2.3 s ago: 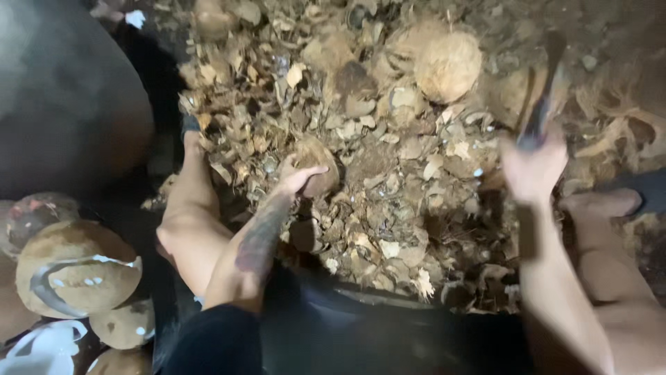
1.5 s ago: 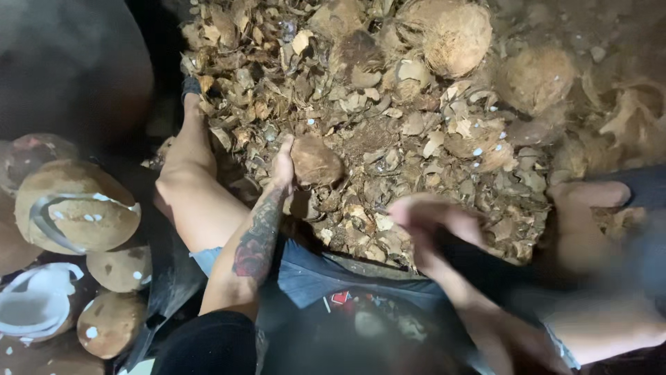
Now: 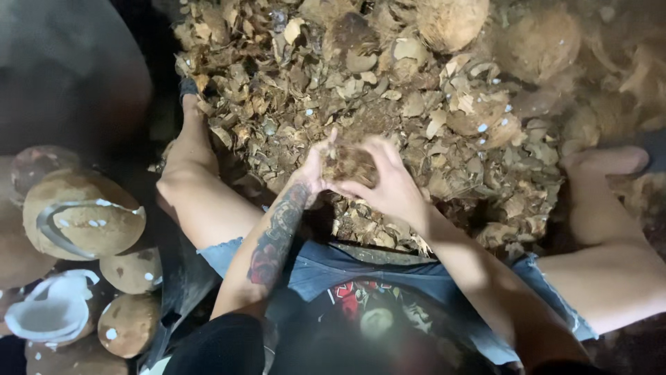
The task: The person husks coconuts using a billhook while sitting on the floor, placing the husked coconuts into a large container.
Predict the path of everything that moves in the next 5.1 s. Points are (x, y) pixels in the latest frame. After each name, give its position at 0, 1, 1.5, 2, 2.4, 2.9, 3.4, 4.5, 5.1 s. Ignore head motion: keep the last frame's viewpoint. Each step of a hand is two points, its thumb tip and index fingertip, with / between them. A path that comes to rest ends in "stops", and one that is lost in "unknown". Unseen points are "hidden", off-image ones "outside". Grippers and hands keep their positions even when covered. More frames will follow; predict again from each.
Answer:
small brown coconut: (349, 167) (367, 168) (419, 166) (382, 165) (377, 176) (404, 160) (389, 160) (362, 180) (360, 176)
left hand: (331, 131)/(353, 149) (351, 137)/(373, 130) (397, 142)/(431, 139) (376, 118)/(381, 129) (388, 170)/(383, 173) (391, 132)/(414, 115) (376, 129)/(385, 146) (357, 150)/(362, 152) (357, 152)/(366, 152)
right hand: (343, 190)/(359, 157) (434, 54)/(405, 56) (623, 24)/(611, 4) (353, 173)/(358, 155) (440, 96)/(433, 135) outside (370, 166)/(380, 153) (362, 171)/(367, 170) (407, 143)/(416, 141)

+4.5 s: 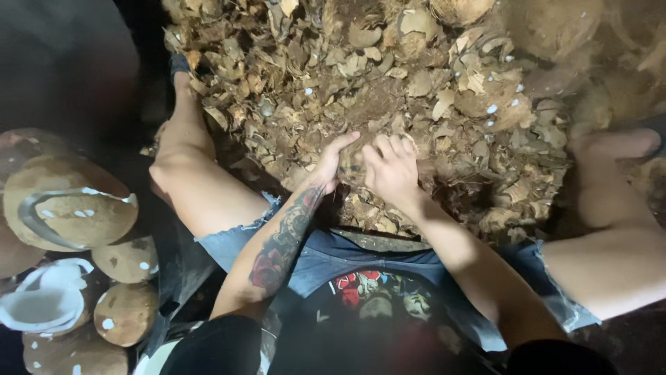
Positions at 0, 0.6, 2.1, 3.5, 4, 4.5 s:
small brown coconut: (364, 165) (362, 162) (363, 158) (328, 147) (326, 146) (331, 145)
curved billhook: (433, 227) (433, 227) (433, 227) (366, 201) (471, 264) (413, 169)
left hand: (359, 133)/(364, 135) (359, 136)/(369, 135) (338, 180)/(346, 132) (313, 119)/(323, 123) (314, 119)/(328, 124) (317, 117)/(333, 123)
right hand: (364, 155)/(370, 155) (412, 126)/(421, 124) (607, 133)/(629, 137) (375, 232)/(378, 236) (375, 238)/(369, 235) (385, 242)/(389, 251)

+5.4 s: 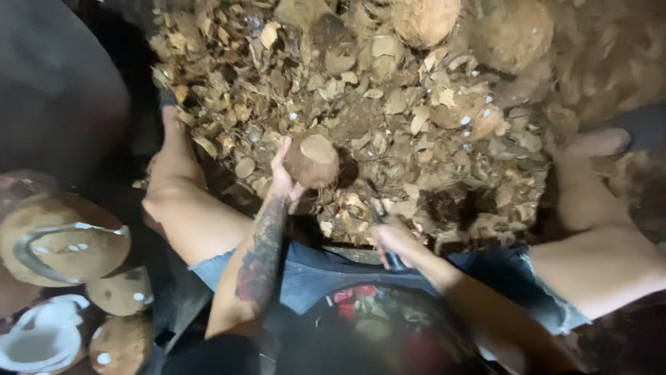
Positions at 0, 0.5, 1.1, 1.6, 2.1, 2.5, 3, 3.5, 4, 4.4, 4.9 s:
curved billhook: (377, 214) (444, 233) (363, 188) (373, 200) (363, 205) (521, 259) (415, 162) (376, 177) (373, 191) (347, 185) (452, 270)
left hand: (287, 134)/(309, 135) (296, 137)/(309, 139) (286, 129)/(314, 129) (284, 133)/(307, 132) (295, 140)/(308, 139) (306, 145)/(313, 145) (300, 143)/(308, 143) (287, 143)/(307, 144) (288, 135)/(307, 140) (302, 145)/(309, 146) (297, 140)/(311, 150)
right hand: (374, 233)/(378, 237) (372, 234)/(380, 232) (359, 261)/(368, 273) (376, 235)/(376, 237) (371, 233)/(375, 238) (385, 226)/(390, 231) (378, 224)/(381, 233) (376, 220)/(380, 224) (380, 231)/(383, 235) (372, 231)/(380, 230) (376, 246)/(385, 230)

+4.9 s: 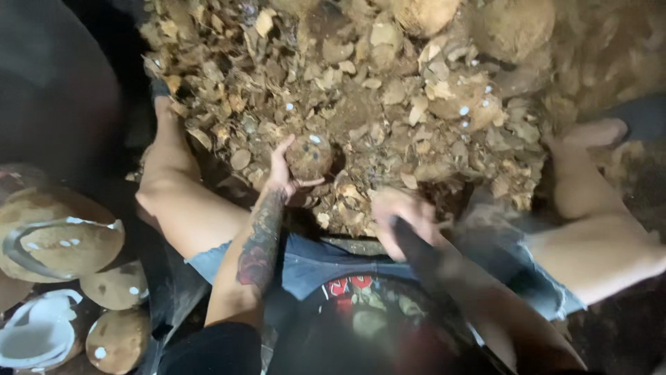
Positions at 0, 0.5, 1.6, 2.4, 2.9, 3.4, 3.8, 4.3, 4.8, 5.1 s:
small brown coconut: (309, 157) (311, 162) (305, 156) (309, 156) (310, 157) (312, 151) (316, 150) (322, 154) (307, 139) (304, 151)
curved billhook: (447, 260) (505, 260) (391, 162) (476, 282) (474, 185) (387, 156) (370, 191) (357, 181) (365, 160) (577, 224)
left hand: (292, 131)/(306, 141) (294, 132)/(308, 139) (287, 134)/(301, 137) (295, 129)/(310, 141) (297, 130)/(311, 137) (297, 127)/(314, 134) (296, 128)/(313, 129) (308, 131)/(318, 133) (286, 130)/(306, 119) (289, 127)/(305, 127)
right hand: (371, 238)/(381, 221) (367, 235)/(373, 236) (375, 200)/(379, 198) (367, 216)/(378, 222) (397, 216)/(380, 218) (372, 219)/(380, 214) (369, 221)/(369, 221) (369, 225)/(370, 218) (344, 219)/(350, 217) (424, 219)/(445, 214)

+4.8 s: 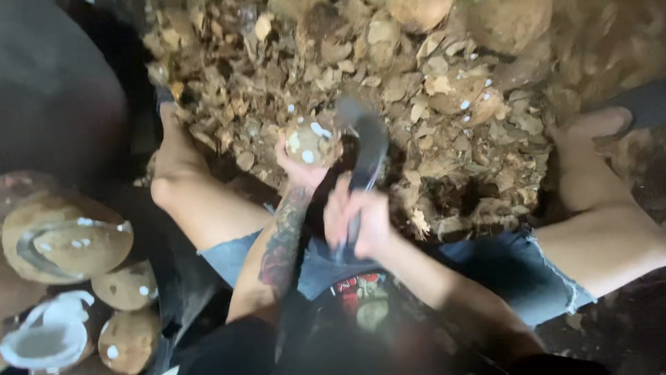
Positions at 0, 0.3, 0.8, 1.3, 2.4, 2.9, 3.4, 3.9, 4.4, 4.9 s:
small brown coconut: (311, 144) (307, 156) (313, 151) (319, 156) (321, 142) (300, 142) (312, 155) (319, 149) (319, 152) (319, 160)
curved billhook: (366, 161) (575, 212) (385, 169) (361, 186) (364, 168) (513, 184) (432, 190) (351, 182) (356, 172) (365, 158)
left hand: (290, 135)/(309, 125) (293, 132)/(309, 132) (294, 134)/(304, 132) (300, 133)/(313, 135) (302, 125)/(315, 121) (273, 124)/(297, 123) (291, 127)/(315, 125) (307, 126)/(318, 129) (306, 127)/(321, 131) (302, 132)/(318, 137)
right hand: (346, 220)/(353, 218) (422, 214)/(444, 209) (379, 202)/(381, 209) (369, 222)/(370, 227) (349, 221)/(355, 219) (414, 228)/(425, 233) (395, 226)/(402, 230) (366, 223)/(371, 218) (372, 214)/(374, 202) (368, 199)/(372, 189)

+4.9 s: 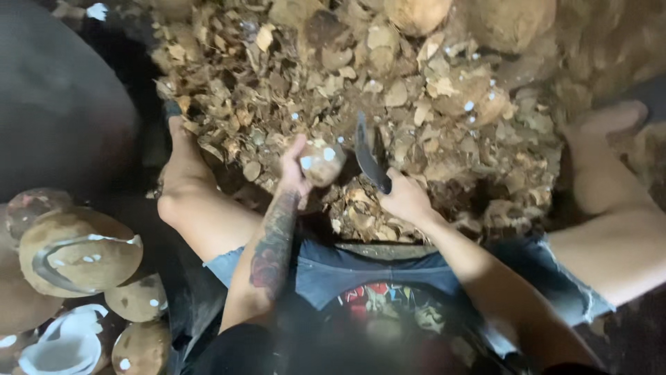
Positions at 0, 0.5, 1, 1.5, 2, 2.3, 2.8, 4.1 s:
small brown coconut: (321, 162) (330, 172) (293, 78) outside (95, 280) (98, 281) (88, 298) (88, 298)
curved billhook: (368, 158) (381, 155) (363, 181) (324, 235) (324, 235) (324, 235) hidden (394, 184)
hairy coconut with a dark patch: (325, 39) (325, 39) (325, 39) (325, 39) (325, 39) (325, 39) (325, 39) (292, 61)
left hand: (302, 136)/(319, 140) (315, 145)/(323, 148) (206, 96)/(248, 68) outside outside/(10, 330) outside/(15, 330) outside (275, 49)/(286, 62)
right hand: (373, 199)/(377, 189) (376, 190)/(385, 173) (283, 106)/(296, 77) outside (104, 297)/(75, 266) (123, 303)/(86, 270) (233, 196)/(216, 195) (555, 141)/(571, 135)

